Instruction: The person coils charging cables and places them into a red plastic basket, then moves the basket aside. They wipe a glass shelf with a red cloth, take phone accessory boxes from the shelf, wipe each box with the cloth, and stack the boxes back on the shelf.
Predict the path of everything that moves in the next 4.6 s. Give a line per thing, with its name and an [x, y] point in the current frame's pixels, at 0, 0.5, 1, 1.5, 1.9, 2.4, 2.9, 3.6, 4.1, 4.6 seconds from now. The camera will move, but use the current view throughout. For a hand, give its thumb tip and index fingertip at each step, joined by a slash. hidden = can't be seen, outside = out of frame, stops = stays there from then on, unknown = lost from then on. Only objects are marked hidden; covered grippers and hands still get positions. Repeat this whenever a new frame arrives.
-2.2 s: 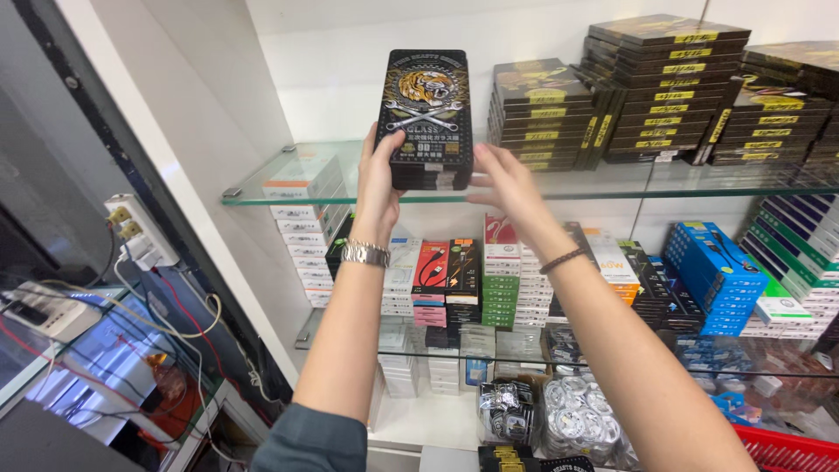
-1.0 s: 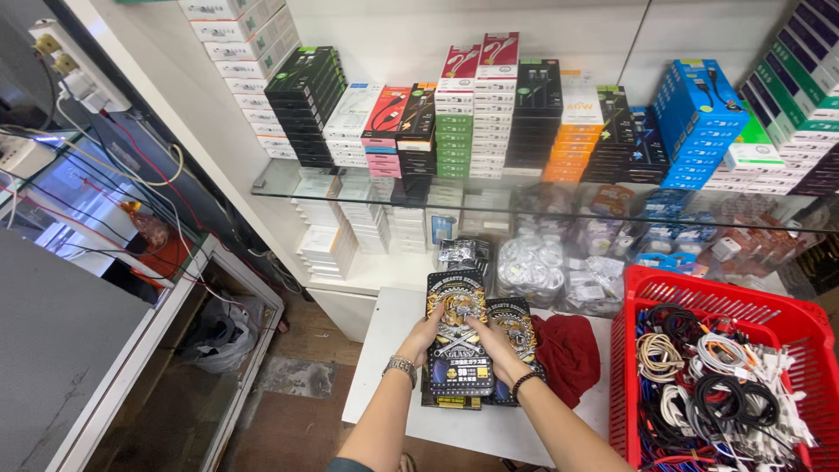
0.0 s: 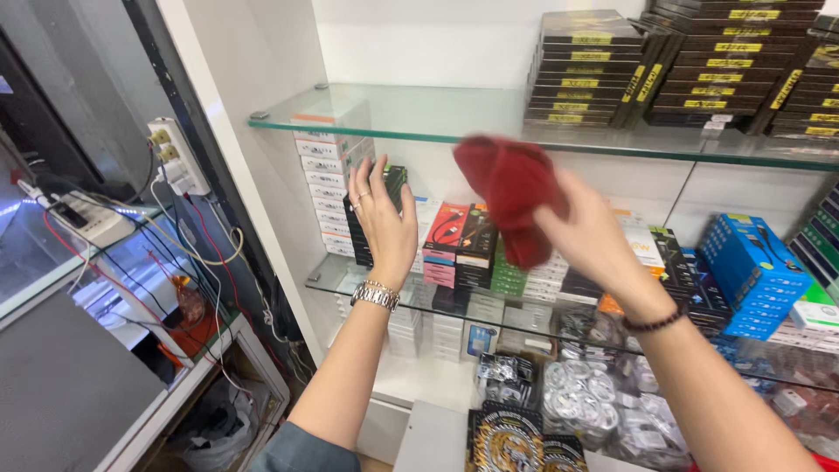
red cloth: [511, 194] [409, 81] [430, 70] [370, 89] [335, 84] [323, 59] [348, 83] [421, 81] [347, 77] [372, 98]
left hand: [405, 187]/[382, 158] [368, 85]/[361, 70] [382, 92]/[368, 78] [319, 66]/[318, 49] [289, 64]/[293, 52] [293, 62]/[281, 42] [284, 61]/[275, 40] [370, 67]/[364, 57] [343, 62]/[325, 27] [330, 97]/[324, 71]
right hand: [544, 214]/[540, 182] [391, 122]/[400, 103] [438, 90]/[443, 82] [406, 120]/[403, 111] [354, 100]/[354, 94] [317, 93]/[325, 87] [378, 111]/[375, 107] [428, 109]/[433, 102] [348, 124]/[345, 104] [382, 125]/[386, 115]

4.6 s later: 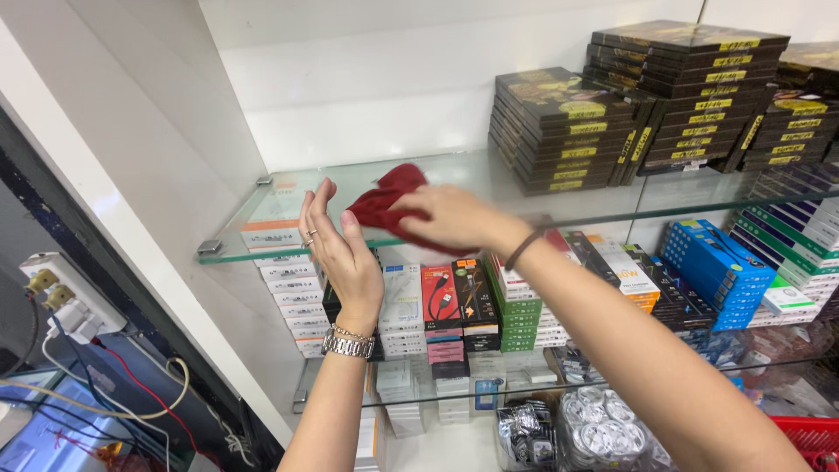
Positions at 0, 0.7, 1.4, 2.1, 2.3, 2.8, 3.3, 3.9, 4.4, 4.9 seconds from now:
red cloth: [397, 205] [636, 387] outside outside outside [727, 464] outside outside outside outside
black tiger-print screen protector box: hidden outside outside outside outside outside outside outside [627, 462] outside
left hand: [346, 214]/[328, 183] [555, 424]/[538, 425] outside outside outside/[651, 471] outside outside [615, 463]/[600, 450] [606, 463]/[592, 437] [575, 464]/[578, 448]
right hand: [399, 224]/[392, 207] [628, 367]/[616, 350] outside outside outside [698, 446]/[686, 435] [711, 424]/[693, 423] [676, 468]/[648, 463] outside outside

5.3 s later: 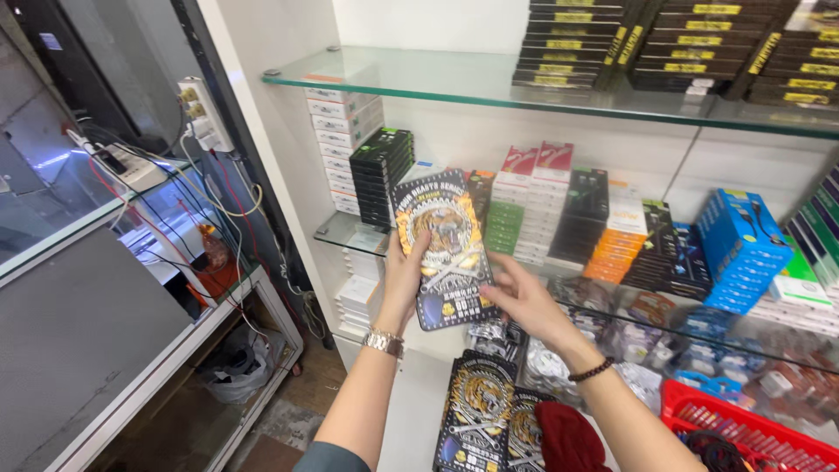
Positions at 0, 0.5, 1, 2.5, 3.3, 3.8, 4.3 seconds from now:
red cloth: [569, 438] [569, 438] [569, 438] [569, 438] [575, 462] outside [618, 388]
black tiger-print screen protector box: [444, 249] [378, 59] [348, 47] [327, 58] stops
black tiger-print screen protector box: [527, 430] [527, 430] [527, 430] [527, 430] [527, 430] [604, 405] [631, 373]
left hand: [425, 232]/[421, 221] [361, 83]/[354, 60] [318, 50]/[319, 39] [532, 317]/[535, 306] [557, 438]/[536, 406] [566, 408]/[529, 389] [548, 345]/[575, 349]
right hand: [484, 288]/[483, 254] [393, 58]/[397, 67] [351, 47]/[355, 54] [553, 309]/[543, 307] [550, 447]/[570, 441] [578, 432]/[578, 439] [556, 380]/[564, 351]

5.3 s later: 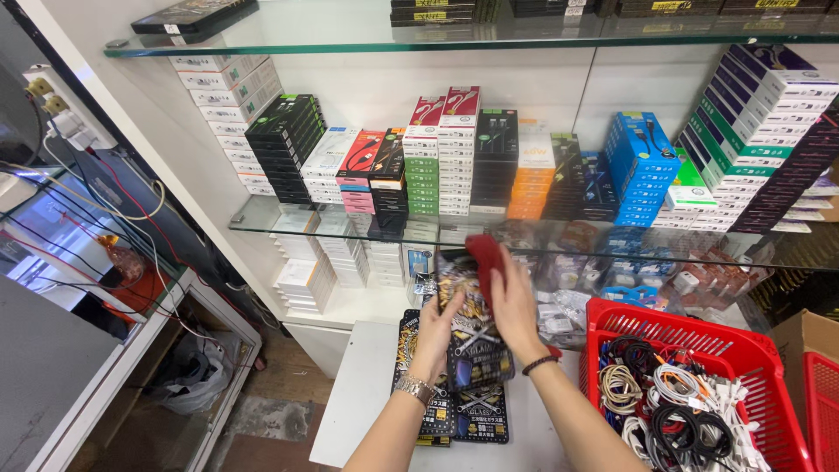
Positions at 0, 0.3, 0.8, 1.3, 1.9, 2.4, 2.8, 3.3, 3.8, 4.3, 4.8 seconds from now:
red cloth: [489, 266] [461, 298] [472, 322] [484, 274] [494, 366] [470, 343] stops
black tiger-print screen protector box: [472, 319] [460, 338] [441, 304] [475, 311] [439, 291] [367, 215] [210, 29] outside outside outside outside
left hand: [456, 287]/[462, 286] [432, 282]/[446, 277] [411, 264]/[420, 267] [444, 275]/[471, 293] [408, 261]/[411, 278] [329, 176]/[338, 185] [162, 71]/[153, 57] [134, 4]/outside [125, 6]/outside [238, 112]/[240, 102] [441, 253]/[443, 249]
right hand: [494, 275]/[503, 250] [454, 286]/[457, 253] [470, 286]/[479, 275] [485, 281]/[464, 280] [504, 326]/[495, 314] [388, 246]/[390, 220] [227, 60]/[242, 43] outside outside/[201, 4] [265, 105]/[260, 102] [475, 256]/[474, 250]

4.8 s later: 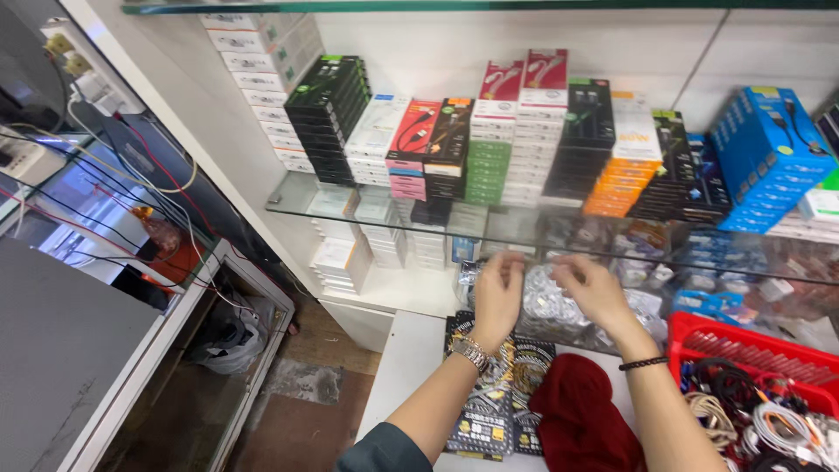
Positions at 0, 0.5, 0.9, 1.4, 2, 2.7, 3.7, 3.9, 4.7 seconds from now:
red cloth: [582, 413] [578, 410] [561, 410] [584, 399] [582, 417] [600, 398] [609, 326] [595, 353] [603, 347]
black tiger-print screen protector box: [531, 391] [531, 391] [531, 391] [531, 391] [545, 389] [578, 348] [553, 366] [565, 334] [550, 315]
left hand: [517, 265]/[518, 259] [558, 380]/[519, 356] [550, 386]/[528, 355] [554, 381]/[525, 358] [554, 381]/[525, 360] [568, 317]/[564, 309] [581, 330]/[574, 329] [568, 290]/[564, 301] [535, 268]/[550, 279]
right hand: [556, 269]/[552, 259] [552, 403]/[570, 365] [542, 375]/[544, 368] [549, 391]/[548, 382] [558, 383]/[544, 386] [602, 363]/[589, 358] [615, 268]/[609, 271] [610, 282]/[595, 302] [583, 315]/[609, 288]

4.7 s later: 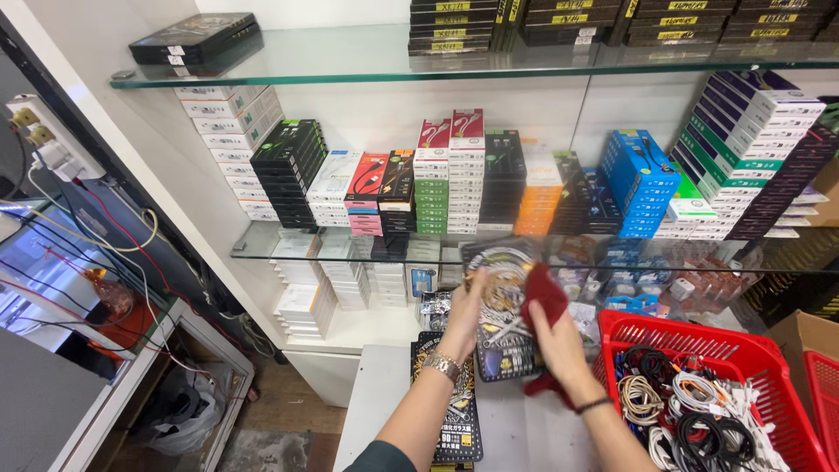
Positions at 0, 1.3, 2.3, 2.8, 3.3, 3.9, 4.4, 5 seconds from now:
red cloth: [544, 312] hidden hidden [507, 408] [522, 407] [488, 329] [502, 296] [478, 309]
black tiger-print screen protector box: [506, 308] [272, 77] outside [182, 25] stops
black tiger-print screen protector box: [443, 397] [443, 397] [443, 397] [443, 397] [436, 401] [476, 374] [469, 346] [458, 285]
left hand: [489, 271]/[503, 282] [254, 122]/[213, 97] [122, 21]/outside [414, 296]/[407, 292] [427, 356]/[408, 359] [454, 310]/[475, 313] [482, 307]/[480, 311] [440, 253]/[470, 263]
right hand: [532, 303]/[549, 282] [310, 116]/[316, 81] [170, 34]/[172, 3] [481, 299]/[487, 288] [512, 445]/[518, 412] [463, 349]/[465, 314] [508, 281]/[510, 280] [453, 328]/[460, 289]

